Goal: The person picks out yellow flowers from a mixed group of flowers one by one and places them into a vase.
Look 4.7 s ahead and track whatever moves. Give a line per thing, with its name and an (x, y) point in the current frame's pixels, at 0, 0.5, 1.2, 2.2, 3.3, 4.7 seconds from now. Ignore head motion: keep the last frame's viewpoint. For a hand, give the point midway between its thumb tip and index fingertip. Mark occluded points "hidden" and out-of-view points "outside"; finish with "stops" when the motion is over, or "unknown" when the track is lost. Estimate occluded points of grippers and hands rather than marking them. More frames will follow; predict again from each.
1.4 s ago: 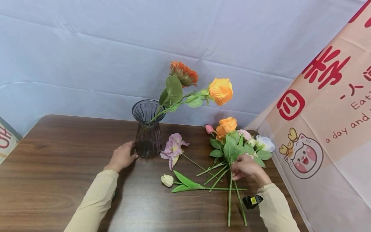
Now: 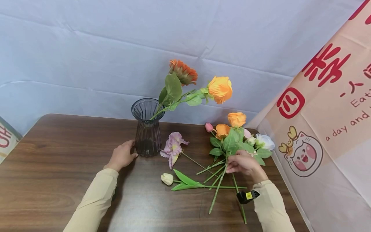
yellow-orange rose with leafy stem: (231, 144) (229, 143) (229, 141) (231, 135) (230, 120) (229, 109)
right hand: (232, 162) (228, 160) (223, 156) (221, 144) (214, 131) (211, 116)

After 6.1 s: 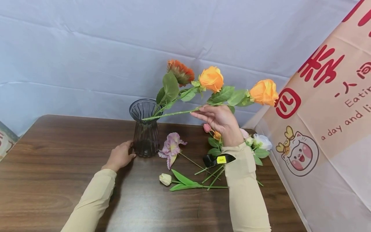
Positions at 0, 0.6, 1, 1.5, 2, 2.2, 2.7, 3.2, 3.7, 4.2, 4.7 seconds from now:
yellow-orange rose with leafy stem: (228, 102) (227, 96) (225, 94) (221, 93) (217, 92) (216, 92) (214, 91) (211, 90) (205, 92) (202, 92) (196, 93)
right hand: (206, 108) (205, 106) (202, 104) (198, 104) (193, 104) (191, 104) (190, 103) (187, 102) (183, 103) (178, 104) (173, 108)

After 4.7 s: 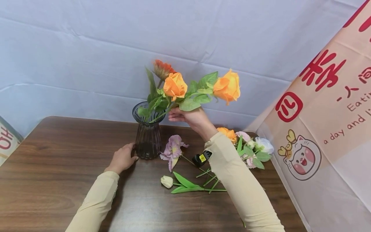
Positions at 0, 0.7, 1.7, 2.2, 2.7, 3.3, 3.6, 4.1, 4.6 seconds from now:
right hand: (175, 110) (172, 111) (178, 116) (185, 121) (198, 131) (223, 146) (232, 153) (237, 168) (235, 175)

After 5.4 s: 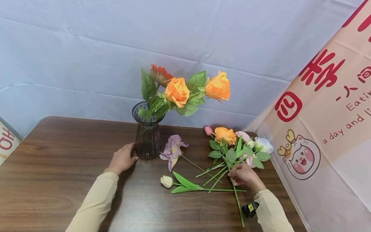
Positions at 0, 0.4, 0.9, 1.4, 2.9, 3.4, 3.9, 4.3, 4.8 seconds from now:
yellow-orange rose with a drooping petal: (227, 155) (227, 154) (227, 154) (229, 152) (226, 146) (229, 146) (228, 144) (228, 141) (229, 140)
right hand: (233, 174) (233, 174) (234, 174) (235, 173) (230, 167) (228, 164) (223, 159) (219, 154) (215, 151)

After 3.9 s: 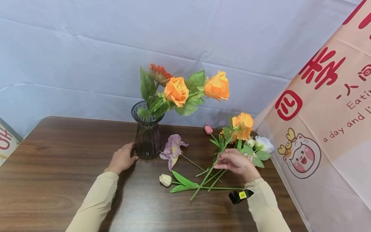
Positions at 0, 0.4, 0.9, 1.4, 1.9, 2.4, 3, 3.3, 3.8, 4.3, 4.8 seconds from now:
yellow-orange rose with a drooping petal: (227, 144) (226, 141) (227, 139) (228, 139) (229, 135) (229, 126) (233, 116) (233, 112) (233, 106) (232, 103) (233, 96)
right hand: (223, 158) (219, 154) (215, 150) (212, 148) (211, 143) (210, 131) (213, 122) (213, 118) (213, 111) (210, 106) (205, 100)

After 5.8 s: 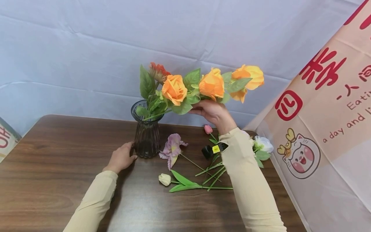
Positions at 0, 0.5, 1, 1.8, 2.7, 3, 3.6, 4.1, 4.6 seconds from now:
yellow-orange rose with a drooping petal: (228, 88) (224, 84) (220, 82) (214, 85) (200, 89) (198, 90) stops
right hand: (193, 99) (187, 100) (182, 101) (176, 105) (169, 112) (167, 114) (170, 115) (179, 114) (190, 121)

